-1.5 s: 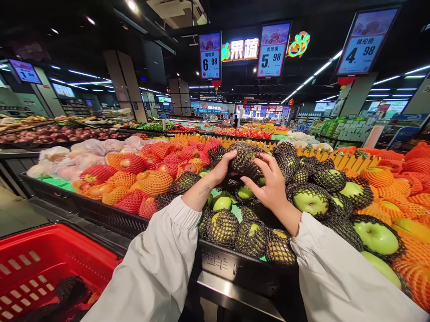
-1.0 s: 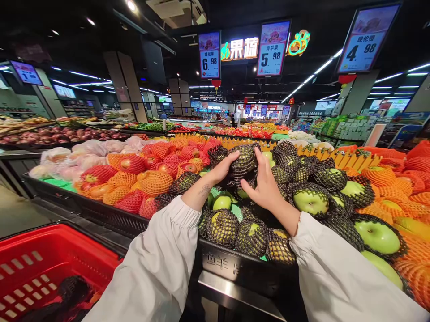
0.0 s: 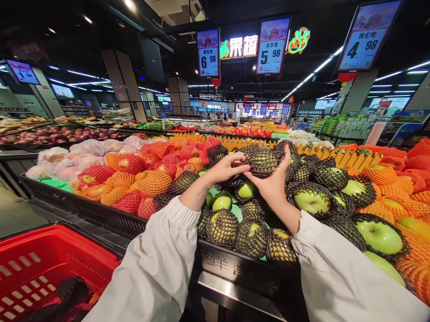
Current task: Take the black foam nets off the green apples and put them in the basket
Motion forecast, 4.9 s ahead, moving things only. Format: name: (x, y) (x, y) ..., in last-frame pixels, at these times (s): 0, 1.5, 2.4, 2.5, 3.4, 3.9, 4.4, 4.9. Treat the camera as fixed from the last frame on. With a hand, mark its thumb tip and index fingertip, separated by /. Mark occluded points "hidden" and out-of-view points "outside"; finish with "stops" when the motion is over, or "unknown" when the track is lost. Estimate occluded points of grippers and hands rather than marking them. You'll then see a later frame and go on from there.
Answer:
green apple: hidden hidden hidden hidden (242, 166) (259, 156) (253, 165) (256, 164)
left hand: (253, 168)/(249, 167) (220, 182)/(216, 167) (229, 160)/(232, 153) (236, 167)/(239, 162) (239, 196)/(245, 185) (236, 205)/(242, 192) (222, 156)/(228, 141) (240, 170)/(239, 166)
right hand: (246, 170)/(286, 145) (230, 201)/(218, 197) (221, 204)/(212, 203) (222, 204)/(215, 204) (238, 182)/(248, 157) (253, 168)/(268, 148) (248, 167)/(259, 161) (250, 166)/(262, 160)

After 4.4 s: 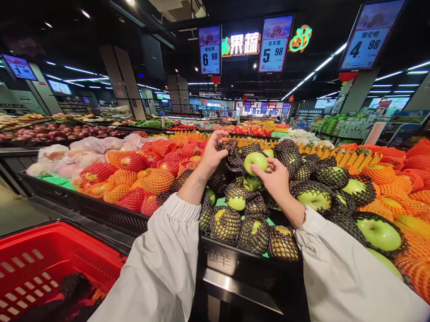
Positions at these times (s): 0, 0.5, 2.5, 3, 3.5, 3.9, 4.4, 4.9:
green apple: (255, 164) (258, 163) (254, 167) (246, 173) (250, 166) (255, 162) (253, 163) (257, 162)
black foam net: (233, 159) (236, 161) (247, 164) (246, 171) (251, 164) (255, 160) (253, 162) (257, 161)
left hand: (225, 155)/(231, 139) (242, 169)/(241, 164) unknown
right hand: (251, 166)/(261, 160) (252, 165)/(264, 159) (262, 156)/(264, 162) (261, 157)/(264, 160) (247, 167)/(249, 159) (249, 170)/(264, 156) (257, 164)/(258, 158) (252, 169)/(264, 157)

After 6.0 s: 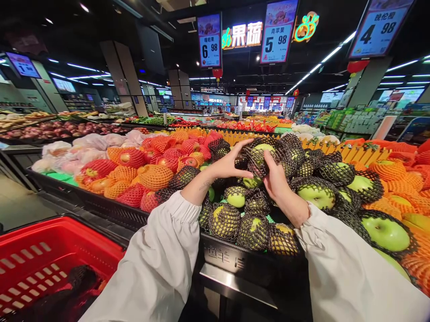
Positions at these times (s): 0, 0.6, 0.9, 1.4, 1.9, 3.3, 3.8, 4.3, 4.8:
green apple: hidden (239, 144) (220, 134) (220, 128) (239, 144) hidden hidden hidden hidden
black foam net: hidden (242, 142) (223, 131) (223, 125) (241, 143) hidden hidden hidden hidden
black foam net: hidden hidden hidden hidden hidden hidden hidden outside (235, 158)
left hand: (253, 175)/(254, 142) (237, 152)/(223, 128) (226, 146)/(209, 127) (223, 139)/(207, 116) (229, 157)/(236, 131) (55, 241)/(52, 237) unknown

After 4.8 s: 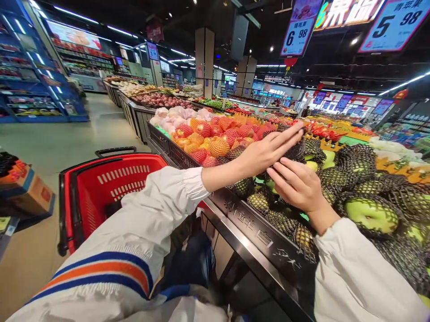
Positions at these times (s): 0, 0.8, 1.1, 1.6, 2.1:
black foam net: (293, 148) (307, 152) (310, 148) (315, 149) (319, 151)
left hand: (275, 148)/(302, 134) (276, 175)/(297, 169) (276, 177)/(292, 171) (253, 178)/(252, 168) (254, 181)/(259, 172)
right hand: (274, 181)/(265, 172) (312, 160)/(310, 163) (307, 159)/(310, 160) unknown

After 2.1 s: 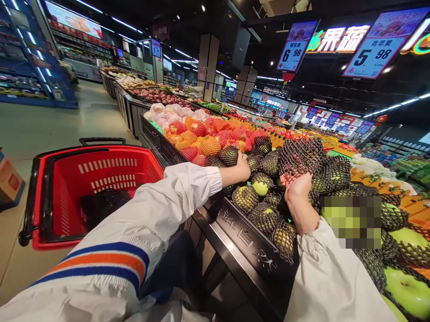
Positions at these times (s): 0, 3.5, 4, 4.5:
black foam net: (301, 157) (292, 167) (294, 165) (285, 154)
green apple: hidden (290, 168) (293, 165) (284, 154)
left hand: (242, 183)/(248, 175) (289, 147)/(280, 153) (289, 153)/(290, 158) (273, 140)/(278, 142)

